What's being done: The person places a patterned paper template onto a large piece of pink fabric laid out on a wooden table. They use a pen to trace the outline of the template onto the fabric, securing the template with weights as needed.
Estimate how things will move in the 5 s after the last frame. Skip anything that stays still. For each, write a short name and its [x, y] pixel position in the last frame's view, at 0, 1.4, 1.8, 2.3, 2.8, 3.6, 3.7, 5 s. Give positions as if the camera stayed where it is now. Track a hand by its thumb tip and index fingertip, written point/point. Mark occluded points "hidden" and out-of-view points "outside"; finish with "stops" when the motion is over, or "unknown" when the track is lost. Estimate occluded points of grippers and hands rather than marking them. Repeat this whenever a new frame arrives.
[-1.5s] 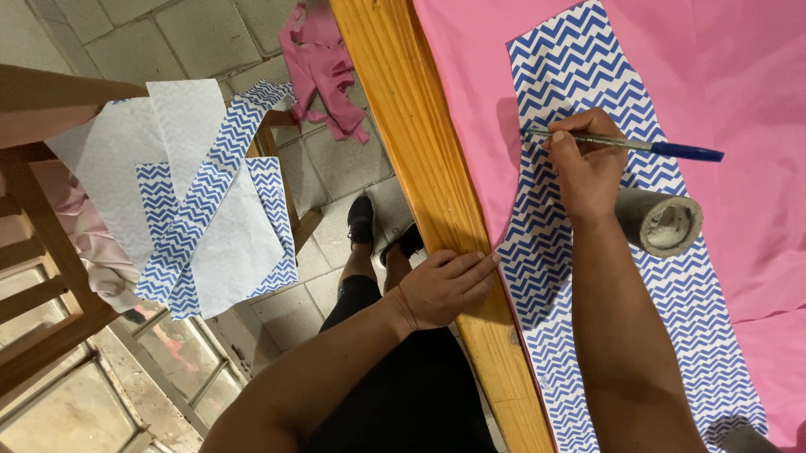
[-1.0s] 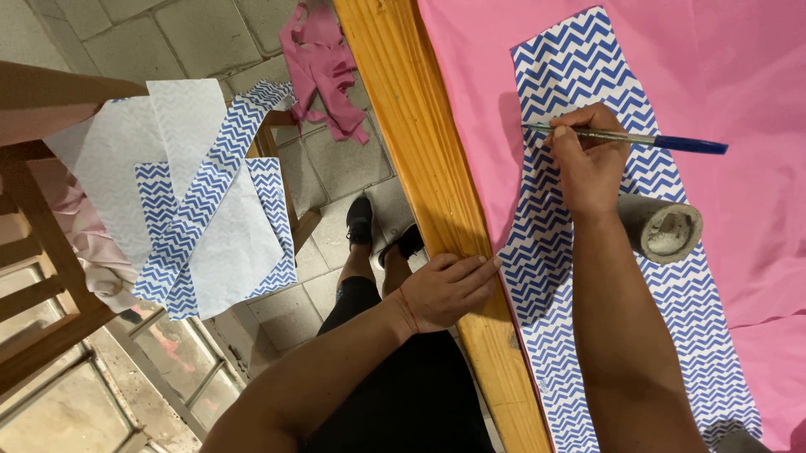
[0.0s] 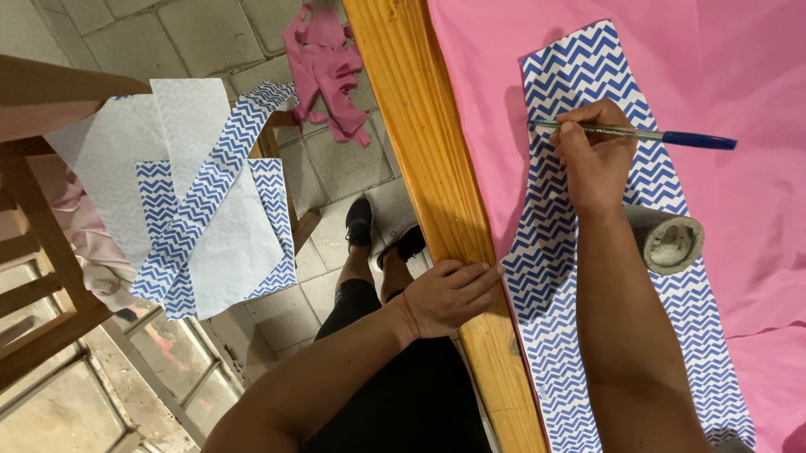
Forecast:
ballpoint pen with blue cap: [635, 133] [635, 105] [634, 96] [632, 87] [631, 77] [626, 75] [626, 75] [534, 313]
left hand: [491, 297]/[494, 286] [487, 300]/[494, 287] [489, 297]/[495, 285] [489, 296]/[497, 282] [491, 295]/[494, 284] [488, 299]/[491, 290] [490, 298]/[492, 287] [525, 215]/[550, 205]
right hand: [566, 122]/[563, 124] [564, 99]/[561, 101] [563, 91]/[559, 91] [563, 83]/[559, 84] [562, 74]/[556, 74] [560, 66]/[555, 65] [560, 65]/[554, 64] [512, 292]/[529, 278]

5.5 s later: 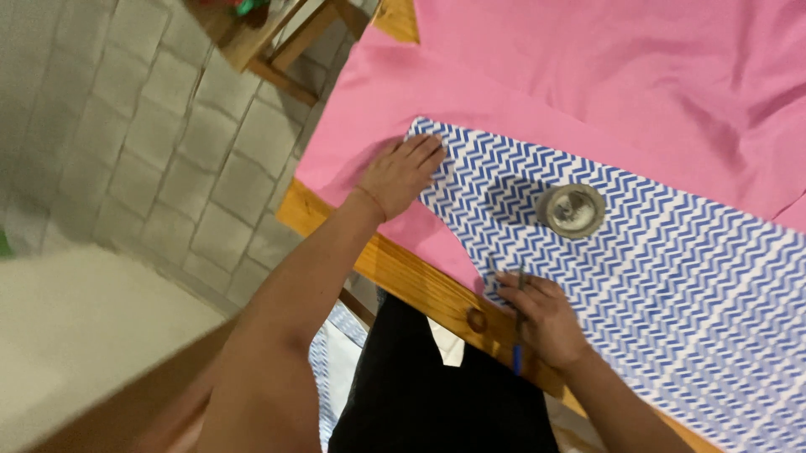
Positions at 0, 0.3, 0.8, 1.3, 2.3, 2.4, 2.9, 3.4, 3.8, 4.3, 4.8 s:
ballpoint pen with blue cap: [519, 321] [499, 314] [485, 323] [454, 190] [435, 164] [436, 164] [436, 167] [438, 169] [434, 163] [436, 166] [443, 168]
left hand: [430, 180]/[446, 151] [403, 159]/[421, 146] [396, 161]/[419, 147] [397, 166]/[418, 147] [387, 160]/[411, 153] [389, 160]/[411, 153] [387, 164]/[411, 154] [390, 163]/[414, 151] [390, 166]/[412, 155] [387, 165]/[414, 151] [389, 157]/[418, 144]
right hand: [501, 305]/[498, 292] [490, 297]/[490, 276] [480, 301]/[486, 273] [429, 156]/[436, 151] [421, 130]/[421, 128] [420, 131]/[421, 129] [421, 133]/[422, 131] [425, 132]/[426, 132] [420, 128]/[420, 127] [424, 129]/[424, 129] [435, 131]/[435, 131]

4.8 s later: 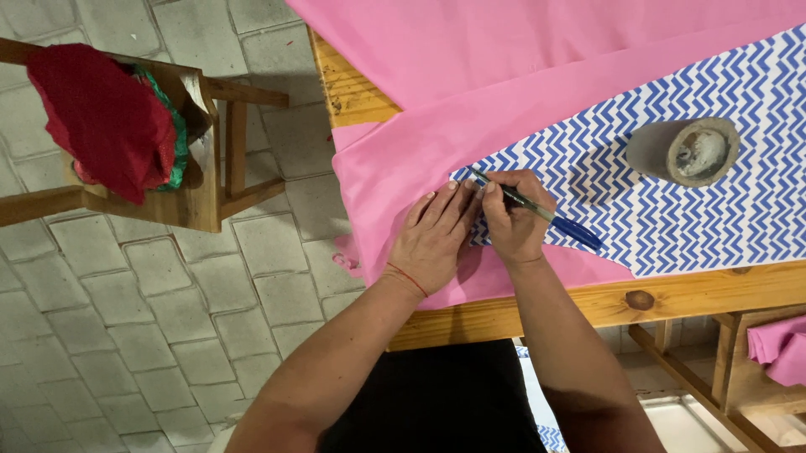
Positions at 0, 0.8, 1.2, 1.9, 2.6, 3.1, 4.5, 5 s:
ballpoint pen with blue cap: [535, 208] [557, 200] [568, 195] [576, 193] [592, 185] [608, 180] [586, 196] [577, 180]
left hand: [461, 229]/[484, 198] [466, 232]/[482, 198] [469, 232]/[481, 201] [471, 231]/[483, 198] [470, 230]/[485, 196] [469, 232]/[485, 196] [470, 232]/[486, 196] [552, 199]/[571, 169]
right hand: [496, 177]/[493, 175] [515, 171]/[512, 170] [527, 165]/[523, 165] [537, 162]/[532, 160] [555, 154]/[548, 153] [575, 144]/[567, 143] [597, 163]/[582, 153] [551, 187]/[553, 178]

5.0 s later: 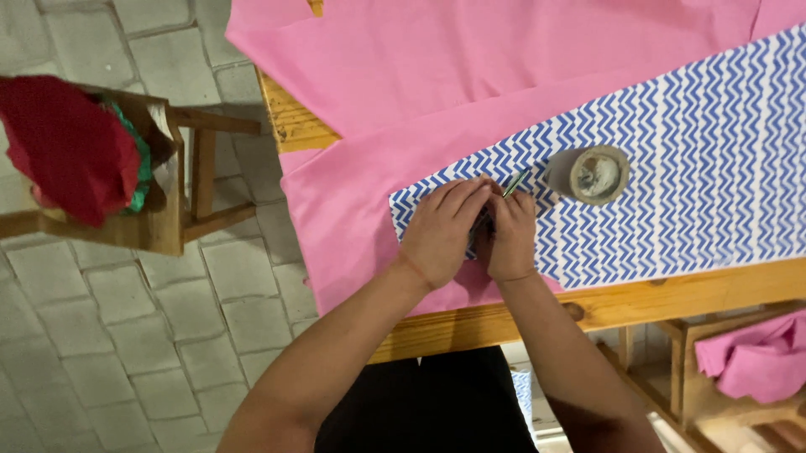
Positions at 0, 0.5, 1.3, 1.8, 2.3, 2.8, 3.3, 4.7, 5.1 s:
ballpoint pen with blue cap: [501, 199] [498, 232] [642, 181] [674, 216] [555, 185] [553, 184] [563, 181] [584, 172] [593, 171]
gray cylindrical concrete weight: [589, 175] [589, 175] [617, 169] [680, 159] stops
left hand: [474, 215]/[488, 188] [492, 191]/[504, 170] [498, 201]/[502, 172] [495, 197]/[499, 167] [490, 192]/[495, 167] [491, 197]/[495, 170] [489, 199]/[496, 170] [496, 198]/[498, 171] [496, 199]/[498, 172]
right hand: [479, 205]/[480, 197] [495, 222]/[492, 215] [593, 183]/[639, 160] [640, 179]/[642, 142] [516, 160]/[517, 156] [514, 155]/[515, 153] [524, 152]/[526, 149] [547, 145]/[548, 140] [554, 141]/[556, 138]

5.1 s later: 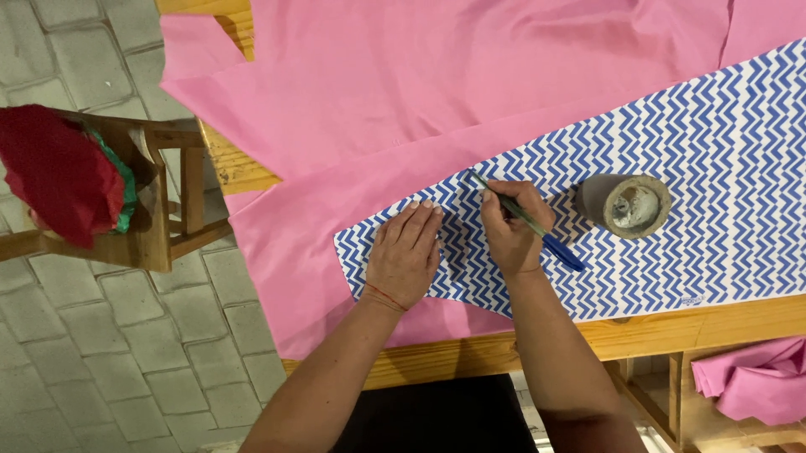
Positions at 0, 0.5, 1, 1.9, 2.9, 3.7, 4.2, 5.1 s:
ballpoint pen with blue cap: [528, 219] [532, 216] [540, 212] [558, 209] [571, 209] [528, 230] [526, 236] [571, 300]
gray cylindrical concrete weight: [627, 204] [627, 204] [627, 204] [627, 204] [627, 204] [627, 204] [627, 204] [544, 274]
left hand: [440, 239]/[442, 212] [440, 239]/[443, 212] [438, 240]/[442, 211] [437, 240]/[442, 211] [437, 240]/[443, 211] [514, 209]/[531, 180] [499, 210]/[519, 178] [495, 207]/[520, 180]
right hand: [489, 187]/[490, 184] [495, 184]/[495, 180] [504, 179]/[505, 176] [528, 174]/[527, 172] [549, 170]/[548, 166] [514, 217]/[517, 197] [516, 226]/[519, 205] [522, 298]/[568, 281]

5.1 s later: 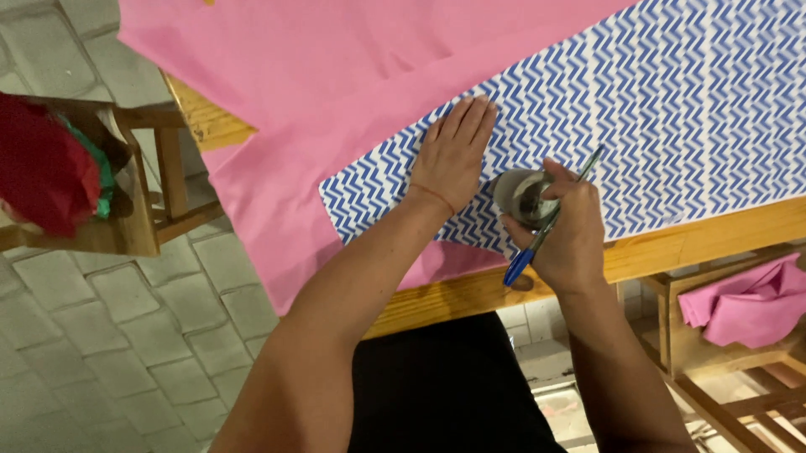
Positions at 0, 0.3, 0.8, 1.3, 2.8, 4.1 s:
ballpoint pen with blue cap: [553, 216] [505, 255] [616, 213] [558, 118] [570, 110] [583, 99]
gray cylindrical concrete weight: [525, 198] [483, 231] [465, 243] stops
right hand: [506, 222]/[548, 197] [467, 251]/[485, 238] [621, 184]/[595, 134] [514, 91]/[516, 82] [527, 78]/[526, 74] [536, 70]/[537, 67]

